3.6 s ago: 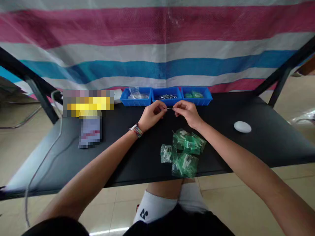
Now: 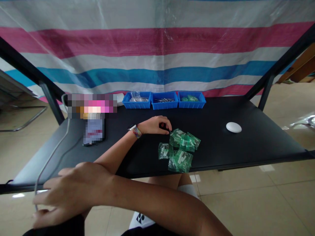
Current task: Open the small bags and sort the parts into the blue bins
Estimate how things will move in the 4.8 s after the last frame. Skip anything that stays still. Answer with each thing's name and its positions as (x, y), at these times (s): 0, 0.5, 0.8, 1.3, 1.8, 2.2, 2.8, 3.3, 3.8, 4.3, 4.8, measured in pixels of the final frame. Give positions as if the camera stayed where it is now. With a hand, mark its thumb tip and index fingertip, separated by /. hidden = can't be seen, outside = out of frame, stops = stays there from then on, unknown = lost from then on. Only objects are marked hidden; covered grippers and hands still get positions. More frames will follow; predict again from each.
small metal screw: (170, 131) (170, 128) (168, 122) (162, 112) (161, 111) (161, 110) (162, 109) (165, 109) stops
left hand: (168, 133)/(170, 132) (169, 126)/(167, 127) (167, 117)/(163, 123) (161, 108)/(158, 114) (160, 107)/(157, 112) (161, 107)/(157, 112) (160, 104)/(158, 112) (166, 112)/(163, 115) stops

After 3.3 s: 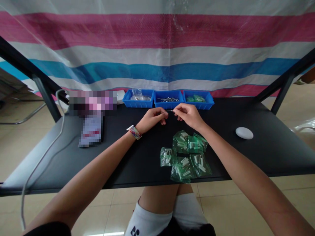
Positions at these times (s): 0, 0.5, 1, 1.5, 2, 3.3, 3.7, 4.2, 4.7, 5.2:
small metal screw: (170, 111) (171, 112) (171, 113) (171, 113) (171, 114) (172, 113) (172, 115) (171, 117) (175, 106) hidden
right hand: (172, 111)/(175, 114) (175, 110)/(174, 113) (173, 116)/(176, 113) (173, 113)/(175, 114) (173, 114)/(174, 113) (174, 115)/(175, 114) (174, 113)/(175, 115) (172, 119)/(175, 117) (178, 107)/(180, 107) (184, 102)/(178, 102)

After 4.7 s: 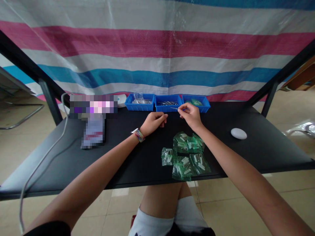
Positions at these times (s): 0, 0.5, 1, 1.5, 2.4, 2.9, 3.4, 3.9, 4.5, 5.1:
green bag of white parts: (181, 139) (181, 139) (181, 139) (170, 117) (170, 115) (171, 113) (171, 113) (170, 113) (169, 115) (171, 113)
left hand: (169, 115)/(165, 123) (169, 116)/(165, 124) (169, 116)/(165, 124) (165, 109)/(165, 120) (172, 117)/(166, 117) (167, 113)/(164, 109) (169, 117)/(166, 114) (168, 114)/(165, 114) (169, 117)/(165, 115) (166, 114)/(167, 113)
right hand: (177, 110)/(179, 110) (182, 105)/(177, 105) (180, 134)/(177, 131) (175, 116)/(178, 116) (172, 115)/(175, 116) (178, 111)/(178, 112) (175, 113)/(176, 110) (174, 113)/(175, 113) (173, 115)/(174, 108) (176, 111)/(174, 112)

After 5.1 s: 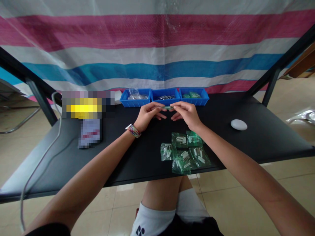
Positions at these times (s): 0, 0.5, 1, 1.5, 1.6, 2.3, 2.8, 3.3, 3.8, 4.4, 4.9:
green bag of white parts: (168, 108) (189, 92) (190, 95) (190, 95) (190, 95) hidden hidden hidden hidden hidden hidden
green bag of white parts: (193, 138) (193, 138) (193, 138) (193, 138) (194, 138) (171, 113) (171, 111) (170, 105) (169, 110) stops
left hand: (162, 108)/(164, 108) (161, 108)/(164, 106) (162, 109)/(163, 108) (163, 111)/(164, 111) (163, 111)/(164, 112) (161, 105)/(165, 107) (166, 111)/(165, 107) (165, 110)/(164, 111) (168, 114)/(162, 112) (167, 111)/(163, 111) (163, 107)/(163, 107)
right hand: (172, 105)/(171, 106) (195, 92)/(194, 88) (195, 99)/(190, 98) (188, 133)/(187, 129) (189, 135)/(188, 132) (176, 110)/(179, 109) (171, 110)/(176, 111) (174, 107)/(179, 104) (170, 109)/(175, 111) (170, 109)/(173, 112) (176, 107)/(170, 106)

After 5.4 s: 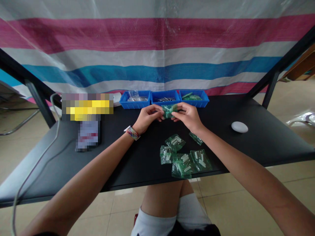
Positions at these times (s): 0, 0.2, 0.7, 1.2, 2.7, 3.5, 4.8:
green bag of white parts: (168, 111) (169, 110) (168, 109) (174, 105) (191, 96) (191, 96) hidden
green bag of white parts: (196, 138) (196, 138) (196, 138) (196, 138) (199, 134) (169, 116) (167, 111)
right hand: (170, 113)/(173, 109) (171, 112)/(173, 111) (174, 110)/(171, 103) (175, 106)/(176, 106) (193, 130)/(193, 130) (172, 112)/(176, 112) (169, 112)/(168, 114)

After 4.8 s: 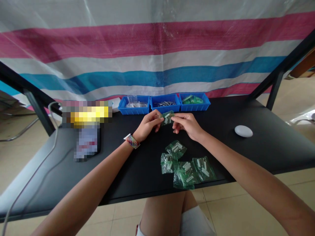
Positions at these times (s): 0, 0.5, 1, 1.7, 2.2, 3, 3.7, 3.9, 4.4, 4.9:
green bag of white parts: (167, 118) (168, 117) (167, 118) (166, 121) (166, 119) (193, 100) stops
green bag of white parts: (176, 149) (176, 149) (176, 149) (176, 149) (176, 149) (176, 149) (176, 149) (176, 149) (173, 128) (171, 117)
left hand: (166, 119)/(159, 121) (164, 118)/(162, 111) (166, 120)/(163, 119) (166, 119)/(164, 120) (167, 121)/(163, 118) (166, 120)/(165, 118) (165, 119)/(166, 118) (165, 119)/(166, 118) (164, 116)/(166, 119) (168, 118)/(165, 122)
right hand: (170, 119)/(169, 121) (172, 117)/(168, 115) (168, 121)/(167, 112) (172, 120)/(166, 121) (167, 121)/(168, 117) (201, 101)/(195, 98) (174, 136)/(171, 133) (175, 148)/(171, 144) (173, 124)/(170, 120) (174, 116)/(178, 114)

